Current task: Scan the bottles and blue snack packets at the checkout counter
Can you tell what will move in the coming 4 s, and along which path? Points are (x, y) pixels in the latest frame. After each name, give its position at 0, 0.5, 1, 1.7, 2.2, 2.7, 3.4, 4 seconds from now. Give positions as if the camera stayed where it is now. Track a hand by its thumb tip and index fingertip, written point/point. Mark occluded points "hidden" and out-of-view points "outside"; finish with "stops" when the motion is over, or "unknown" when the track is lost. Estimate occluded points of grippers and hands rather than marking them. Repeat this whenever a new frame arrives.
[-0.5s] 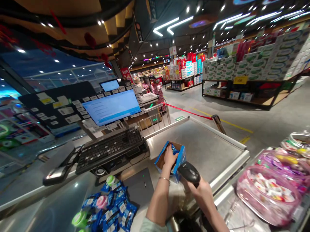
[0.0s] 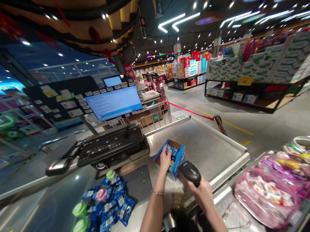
black handheld barcode scanner: (190, 174) (168, 190) (159, 198) (155, 197) (180, 178) (190, 171) (187, 172) (162, 191)
blue snack packet: (170, 151) (150, 171) (136, 183) (119, 198) hidden hidden hidden hidden
blue snack packet: hidden hidden hidden hidden hidden hidden (168, 158) (147, 176)
left hand: (170, 151)/(168, 146) (147, 171)/(148, 166) unknown
right hand: (190, 179)/(190, 173) (172, 199)/(171, 191) (163, 209)/(163, 198) (158, 205)/(159, 197) (178, 185)/(183, 178) (188, 177)/(191, 174) (185, 179)/(188, 173) (163, 200)/(165, 188)

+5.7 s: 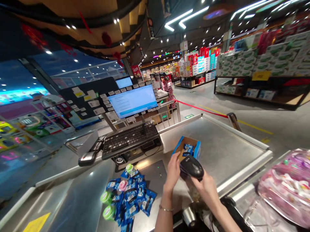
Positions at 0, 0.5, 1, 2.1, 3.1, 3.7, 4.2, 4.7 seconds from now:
black handheld barcode scanner: (192, 168) (204, 163) (205, 164) (179, 183) (193, 168) (206, 161) (206, 163) (196, 171)
blue snack packet: hidden hidden (187, 149) (160, 168) hidden hidden hidden hidden
blue snack packet: hidden hidden hidden hidden hidden (189, 146) (187, 146) (176, 161)
right hand: (193, 174)/(193, 167) (205, 168)/(205, 163) (205, 171)/(205, 165) (181, 191)/(181, 180) (193, 174)/(195, 168) (205, 165)/(206, 162) (205, 168)/(206, 164) unknown

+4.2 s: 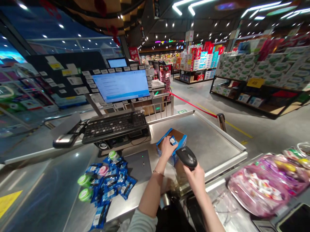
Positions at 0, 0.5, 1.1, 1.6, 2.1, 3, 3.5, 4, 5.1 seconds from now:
black handheld barcode scanner: (187, 159) (176, 165) (161, 174) (165, 172) (176, 162) (191, 158) (192, 160) (163, 175) (166, 170)
blue snack packet: (172, 140) (159, 155) (147, 160) (140, 166) (134, 173) (134, 173) (134, 173) (134, 173) hidden
blue snack packet: hidden hidden hidden hidden hidden hidden (170, 143) (150, 160) (141, 170)
left hand: (176, 145)/(172, 138) (161, 156)/(157, 148) (151, 162)/(145, 156) (143, 168)/(136, 165) (159, 156)/(159, 150) (179, 146)/(177, 145) (170, 145)/(171, 141) (145, 164)/(149, 157) (139, 172)/(141, 168)

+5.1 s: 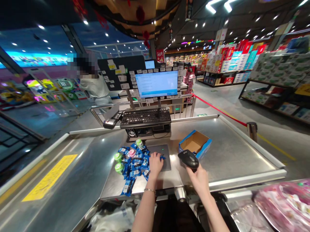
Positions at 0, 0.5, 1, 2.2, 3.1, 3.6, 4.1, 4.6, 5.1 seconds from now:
black handheld barcode scanner: (188, 160) (214, 157) (218, 158) (188, 164) (176, 161) stops
blue snack packet: hidden hidden hidden (172, 149) (162, 156) (162, 156) (162, 156) (162, 156) hidden
left hand: (161, 158)/(162, 155) (194, 150)/(196, 149) (204, 145)/(201, 144) (176, 152)/(172, 143) (164, 169)/(162, 162) (164, 169)/(163, 161) (161, 176)/(161, 168) (157, 174)/(151, 163) (155, 174)/(151, 160)
right hand: (188, 165)/(191, 162) (210, 160)/(213, 159) (215, 162)/(217, 160) (190, 170)/(189, 165) (176, 164)/(179, 164) (175, 162)/(181, 156) (165, 179)/(164, 182) (162, 168)/(160, 153) (155, 167)/(153, 157)

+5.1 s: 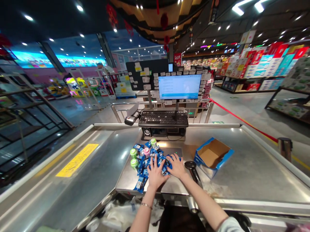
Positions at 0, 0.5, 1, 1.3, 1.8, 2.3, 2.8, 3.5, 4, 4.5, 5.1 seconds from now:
bunch of blue snack packets: (162, 164) (162, 161) (165, 155) (185, 149) (215, 141) (214, 143) (217, 158) (213, 158) stops
handful of blue snack packets: hidden hidden hidden hidden hidden hidden hidden hidden (151, 161) (158, 155) (156, 157)
handful of blue snack packets: hidden hidden hidden (165, 148) (165, 148) (165, 148) (165, 148) (160, 153) (162, 156) (168, 158) (167, 159)
left hand: (168, 175)/(165, 160) (166, 171)/(165, 160) (167, 164)/(163, 155) (187, 157)/(182, 146) (218, 147)/(214, 136) (216, 151)/(215, 139) (217, 152)/(222, 147) (157, 168)/(149, 159) (159, 165)/(156, 158) (161, 162)/(159, 151) (163, 162)/(161, 156)
right hand: (168, 168)/(167, 157) (169, 166)/(167, 156) (171, 161)/(168, 151) (191, 152)/(192, 142) unknown

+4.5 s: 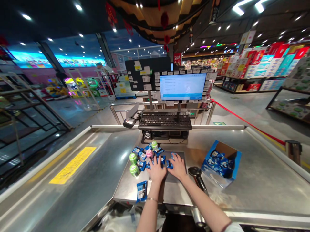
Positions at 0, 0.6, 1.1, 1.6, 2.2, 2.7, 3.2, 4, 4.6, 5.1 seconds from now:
handful of blue snack packets: (160, 161) (158, 163) (163, 164) (208, 145) (220, 156) hidden hidden hidden hidden hidden
handful of blue snack packets: (170, 164) (170, 165) (181, 162) (224, 145) hidden hidden hidden hidden hidden hidden
blue snack packet: (142, 191) (142, 191) (142, 191) (142, 191) (142, 191) (142, 191) (148, 189) (224, 169) stops
handful of blue snack packets: hidden hidden hidden (143, 160) (143, 160) (143, 160) (143, 160) (140, 160) (140, 157) (148, 168)
blue snack packet: hidden (159, 151) (159, 151) (159, 151) (159, 151) (159, 151) (159, 151) (159, 151) (157, 153) (163, 166)
left hand: (163, 168)/(161, 156) (165, 169)/(163, 161) (165, 165)/(160, 162) (212, 147)/(208, 144) (231, 155)/(231, 147) (173, 169)/(170, 164) (151, 188)/(146, 180) (149, 160)/(144, 152) (147, 162)/(144, 153) (155, 173)/(153, 166)
right hand: (169, 167)/(169, 161) (169, 171)/(169, 163) (180, 160)/(178, 159) (222, 144)/(225, 143) (260, 155)/(250, 150) (208, 158)/(203, 157) (162, 178)/(163, 173) (198, 148)/(204, 142) (158, 158)/(155, 153) (165, 167)/(163, 162)

